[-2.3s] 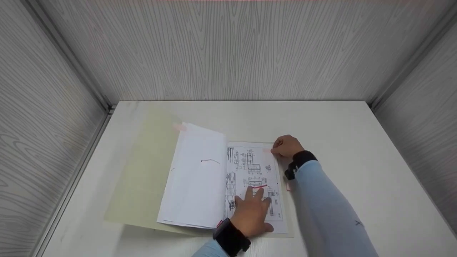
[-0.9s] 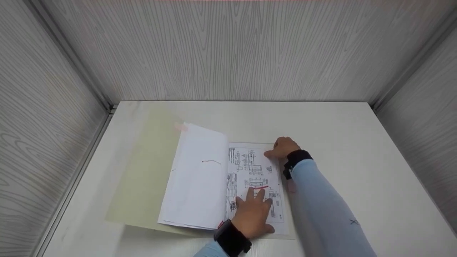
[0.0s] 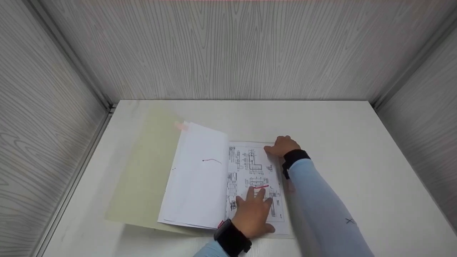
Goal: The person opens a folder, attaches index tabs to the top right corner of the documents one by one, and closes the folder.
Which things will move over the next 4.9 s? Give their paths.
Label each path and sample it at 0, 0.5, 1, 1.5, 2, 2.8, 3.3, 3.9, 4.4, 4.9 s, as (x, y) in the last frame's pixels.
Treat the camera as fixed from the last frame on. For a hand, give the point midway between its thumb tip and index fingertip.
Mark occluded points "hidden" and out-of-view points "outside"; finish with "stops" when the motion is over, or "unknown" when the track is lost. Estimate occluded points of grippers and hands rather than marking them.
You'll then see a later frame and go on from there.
pink index tab: (271, 151) (270, 151) (289, 154) stops
technical drawing page with red mark: (256, 186) (256, 186) (256, 186) (256, 186) (256, 186) (254, 182) (257, 182) (252, 180) (232, 178) (206, 174)
left hand: (271, 210) (271, 210) (271, 207) (264, 197) (264, 197) (262, 196) (262, 197) (278, 203) (300, 233) (258, 193)
right hand: (269, 142) (271, 146) (267, 151) (261, 169) (261, 169) (257, 169) (263, 161) (264, 158) (238, 175) (232, 186)

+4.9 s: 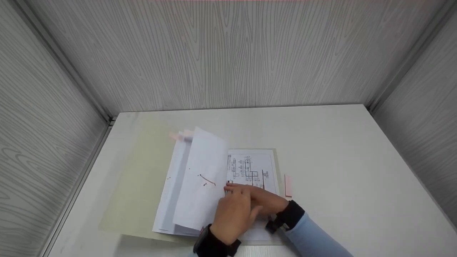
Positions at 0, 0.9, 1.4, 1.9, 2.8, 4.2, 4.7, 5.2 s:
pad of pink index tabs: (288, 186) (288, 186) (288, 186) (288, 185) (288, 185) (261, 184) stops
technical drawing page with red mark: (201, 181) (191, 184) stops
left hand: (254, 199) (241, 190) (245, 191) (252, 193) (258, 193) (253, 180) (256, 181) (257, 181)
right hand: (229, 192) (284, 161) (285, 168) (286, 175) (285, 178) (265, 167) (263, 170) (263, 170)

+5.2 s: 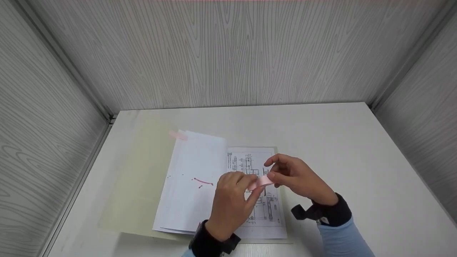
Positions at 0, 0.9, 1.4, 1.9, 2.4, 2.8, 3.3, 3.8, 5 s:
pad of pink index tabs: (262, 182) (271, 183) (275, 182) (277, 179) (275, 171) (292, 169) (292, 178) (288, 186) hidden
pink index tab: hidden (256, 186) (260, 187) (259, 185) (254, 186) (255, 186) (257, 188) (259, 190) (267, 192)
left hand: (258, 179) (259, 182) (260, 180) (259, 179) (258, 179) (258, 179) (258, 181) (260, 183) (263, 191)
right hand: (263, 168) (258, 177) (259, 176) (261, 173) (275, 165) (293, 162) (288, 172) (284, 179) (259, 185)

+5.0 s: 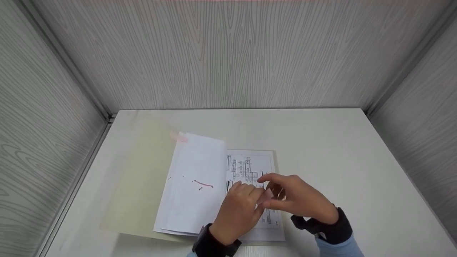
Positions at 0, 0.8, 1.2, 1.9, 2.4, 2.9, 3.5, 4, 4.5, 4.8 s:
pink index tab: (266, 196) (267, 193) (269, 185) (264, 160) stops
left hand: (263, 195) (265, 190) (266, 189) (270, 213) (267, 216) stops
right hand: (259, 189) (271, 188) (267, 178) (262, 153) stops

